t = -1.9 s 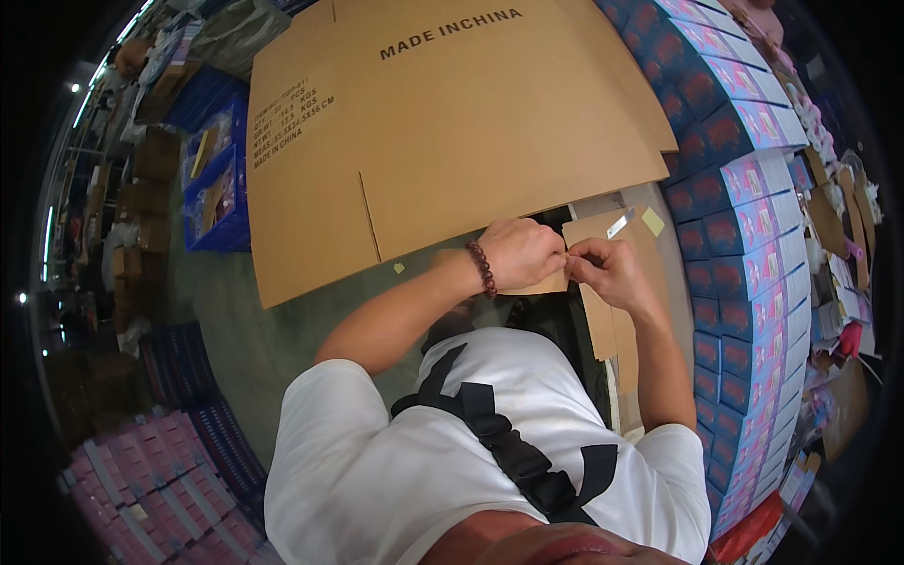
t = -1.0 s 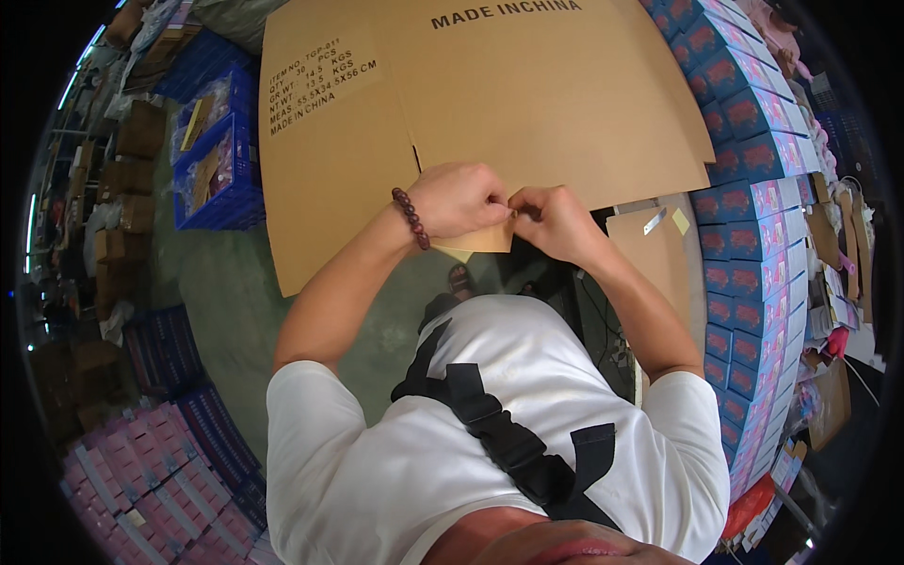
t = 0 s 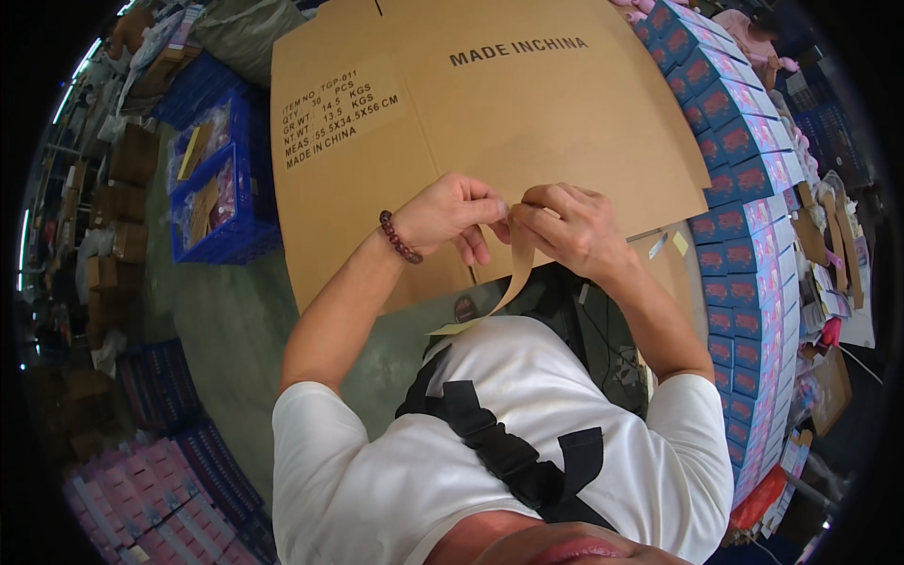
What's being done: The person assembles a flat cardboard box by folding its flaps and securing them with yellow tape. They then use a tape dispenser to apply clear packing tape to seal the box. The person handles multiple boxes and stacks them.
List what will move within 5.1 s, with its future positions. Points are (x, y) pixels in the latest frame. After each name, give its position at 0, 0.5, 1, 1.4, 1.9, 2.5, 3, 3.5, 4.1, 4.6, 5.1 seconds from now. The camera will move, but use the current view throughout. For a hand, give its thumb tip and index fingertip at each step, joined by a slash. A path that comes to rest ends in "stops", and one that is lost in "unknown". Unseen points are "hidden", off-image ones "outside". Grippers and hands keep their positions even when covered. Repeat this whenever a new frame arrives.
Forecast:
long brown adhesive strip: (520, 268) (516, 216) (493, 121) (588, 29) (554, 44) (570, 45) (513, 36) (509, 49) (511, 50) (507, 50) (508, 59)
long yellow backing paper: (452, 329) (503, 195) (382, 119) (273, 185) (481, 172) (459, 135) (434, 82) (435, 92) (443, 89) (440, 92) (404, 122)
left hand: (504, 206)/(502, 223) (474, 176)/(485, 187) (341, 131)/(343, 127) (243, 173)/(256, 174) (507, 144)/(489, 116) (467, 87)/(465, 96) (444, 60)/(433, 69) (448, 70)/(436, 77) (450, 71)/(436, 80) (446, 71)/(437, 80) (430, 83)/(402, 86)
right hand: (528, 224)/(525, 215) (534, 204)/(540, 197) (616, 137)/(623, 131) (739, 46)/(735, 35) (664, 1)/outside (647, 22)/(641, 22) (569, 18)/(572, 24) (561, 34)/(566, 42) (560, 40)/(565, 43) (558, 42)/(565, 43) (571, 42)/(582, 40)

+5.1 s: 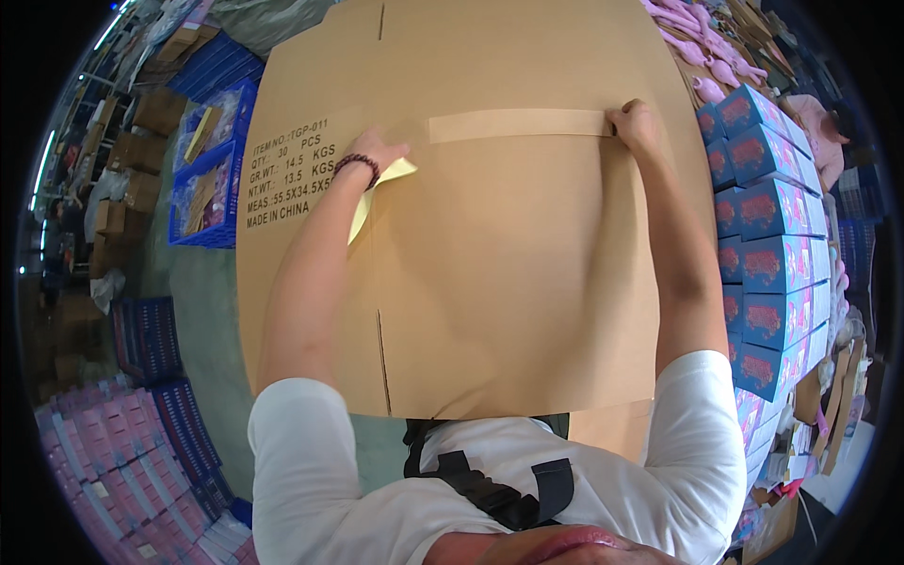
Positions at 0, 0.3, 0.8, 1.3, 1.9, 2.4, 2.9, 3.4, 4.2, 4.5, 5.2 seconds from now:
long brown adhesive strip: (520, 123) (498, 125) (523, 118) stops
long yellow backing paper: (370, 195) (293, 281) (291, 277) (295, 282) (426, 302) (506, 413) (544, 443) (533, 433) (526, 436) (530, 439) (520, 439)
silver cutter blade: (624, 393) (624, 393) (624, 393) (624, 393) (624, 393) (624, 393) (623, 376) (618, 358) (634, 400) (621, 413) (626, 407)
brown adhesive strip with yellow end: (651, 394) (651, 394) (651, 394) (651, 394) (651, 394) (651, 394) (651, 394) (651, 394) (651, 394) (651, 394) (610, 408)
left hand: (407, 151)/(380, 144) (375, 241)/(354, 205) (377, 244)/(355, 205) (379, 241)/(359, 204) (467, 252)/(460, 238) (534, 412)/(530, 388) (584, 429)/(555, 429) (574, 419)/(562, 412) (570, 419)/(558, 413) (564, 425)/(544, 421) (553, 429)/(543, 424)
right hand: (609, 114)/(625, 112) (488, 131)/(514, 101) (399, 146)/(417, 112) (615, 131)/(639, 118) (407, 377)/(444, 305) (469, 425)/(456, 419) (626, 386)/(631, 388) (620, 375)/(620, 371) (644, 398)/(638, 397) (626, 410)/(623, 411) (634, 405)/(628, 401)

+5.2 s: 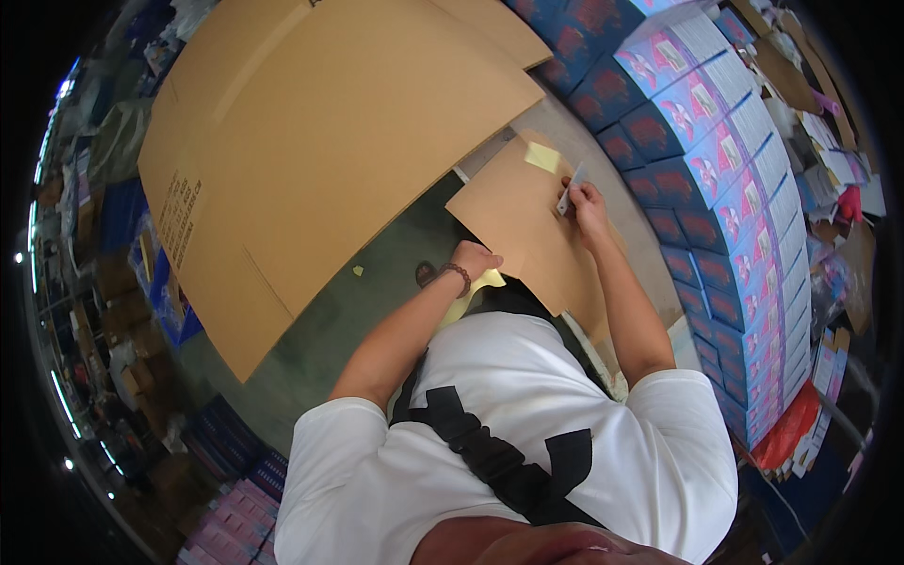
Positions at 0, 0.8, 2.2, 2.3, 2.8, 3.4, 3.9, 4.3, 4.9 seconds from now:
long yellow backing paper: (473, 290) (358, 327) (274, 239) (274, 240) (275, 241) (275, 241) (273, 240) (270, 236) (267, 234)
silver cutter blade: (568, 192) (515, 184) (319, 176) (319, 175) (319, 176) (317, 179) (317, 181) (319, 181) (336, 191)
brown adhesive strip with yellow end: (525, 195) (427, 241) (303, 185) stops
left hand: (499, 259)/(490, 261) (379, 285)/(379, 288) (331, 204)/(325, 195) stops
right hand: (571, 183)/(564, 184) (523, 180)/(510, 184) (349, 179)/(341, 171) (350, 180)/(342, 172) (349, 181)/(345, 174) (350, 186)/(346, 180) (351, 187)/(349, 182) (353, 187)/(350, 181) (374, 199)/(369, 192)

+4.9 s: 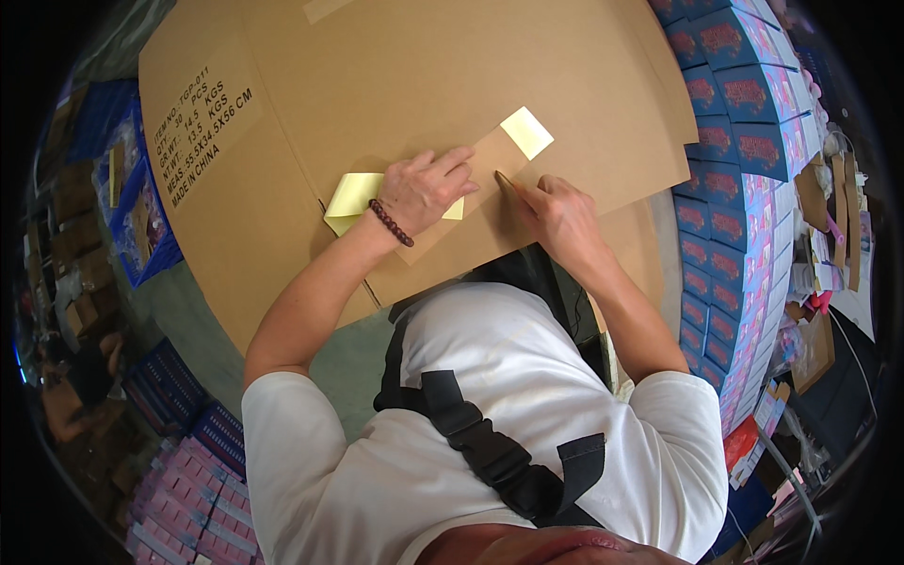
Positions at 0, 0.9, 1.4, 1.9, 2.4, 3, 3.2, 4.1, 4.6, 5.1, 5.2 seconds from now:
long yellow backing paper: (359, 195) (357, 204) (352, 220) (356, 222) (439, 208) (434, 205) (431, 202) (335, 217) (319, 217) (309, 214) (302, 217)
silver cutter blade: (510, 186) (591, 151) (624, 151) stops
brown adhesive strip with yellow end: (477, 172) (479, 169) (473, 163) (447, 227) (449, 235) (449, 236) (455, 238) (469, 221) (450, 193) (467, 163) (458, 173)
left hand: (467, 186)/(459, 173) (475, 187)/(454, 163) (470, 188)/(438, 163) (477, 160)/(456, 149) (482, 156)/(468, 167) (463, 142)/(461, 145) (455, 135)/(457, 136) (457, 134)/(458, 134) (427, 127)/(433, 128) (410, 117)/(409, 113) (406, 110)/(402, 101)
right hand: (527, 203)/(523, 193) (582, 156)/(578, 143) (533, 142)/(540, 121) (502, 145)/(501, 123) (493, 139)/(487, 119) (490, 140)/(483, 127) (494, 138)/(484, 125) (503, 144)/(491, 136) (546, 149)/(555, 150) (570, 109)/(578, 105) (554, 95)/(559, 90)

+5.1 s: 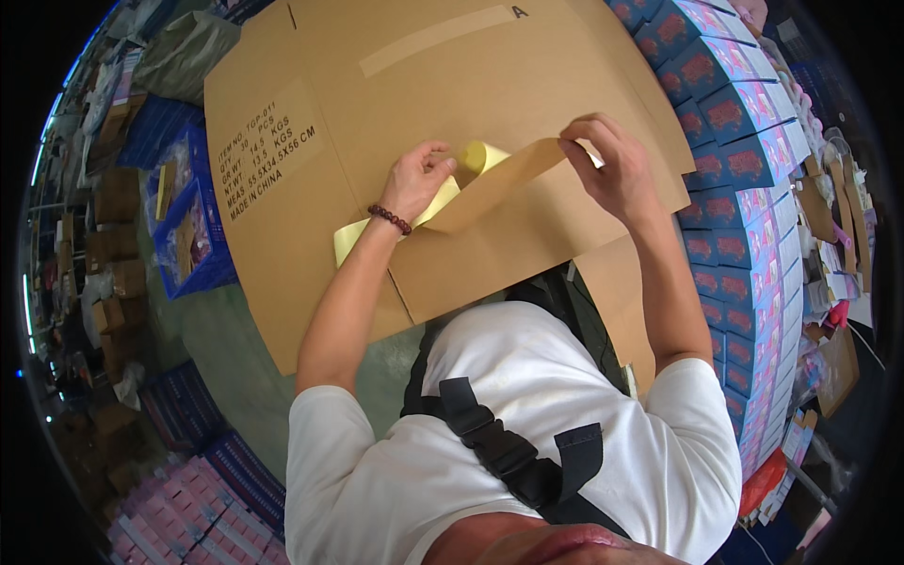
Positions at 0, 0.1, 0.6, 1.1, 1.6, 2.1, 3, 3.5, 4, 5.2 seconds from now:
long yellow backing paper: (360, 234) (355, 234) (407, 212) (414, 209) (411, 211) (423, 201) (411, 220) (420, 209) (408, 223) (401, 240)
brown adhesive strip with yellow end: (492, 186) (485, 196) (490, 187) (483, 206) (491, 206) (489, 206) (476, 211) (468, 217) (469, 201) (453, 196)
small brown adhesive patch: hidden hidden hidden hidden hidden hidden (535, 168) (527, 160) (559, 100) (518, 11)
left hand: (448, 159)/(447, 157) (445, 152)/(441, 146) (478, 186)/(476, 173) (488, 177)/(488, 169) (493, 182)/(492, 168) (499, 168)/(501, 155) (495, 165)/(496, 170) (485, 179)/(484, 159) (465, 188)/(467, 170) (438, 199)/(438, 186)
right hand: (567, 142)/(571, 138) (554, 133)/(558, 129) (530, 128)/(533, 131) (529, 135)/(530, 138) (528, 135)/(537, 135) (531, 136)/(541, 139) (535, 150)/(543, 149) (536, 143)/(542, 140) (573, 83)/(575, 82) (516, 4)/(522, 6)

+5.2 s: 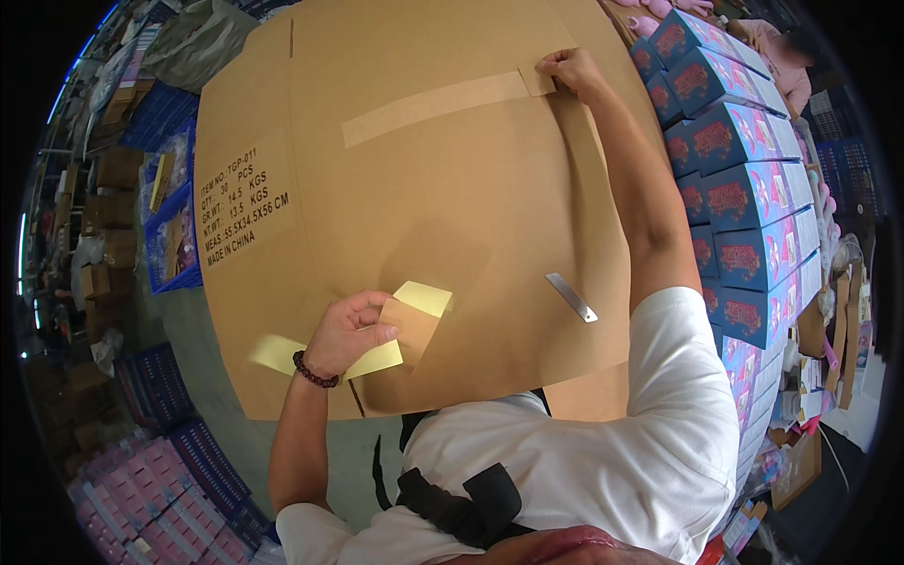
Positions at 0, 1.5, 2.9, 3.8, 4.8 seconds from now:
long yellow backing paper: (353, 364) (287, 347) (304, 383) (434, 445) (531, 453)
brown adhesive strip with yellow end: (411, 323) (399, 331) (415, 388) (614, 368) (638, 427)
left hand: (394, 329)/(399, 305) (384, 337)/(385, 313) (414, 356)/(391, 297) (481, 432)/(483, 418) (554, 370)/(560, 380)
right hand: (538, 67)/(545, 69) (508, 133)/(509, 97) (430, 342)/(429, 332) (627, 357)/(632, 350) (520, 464)/(525, 445)

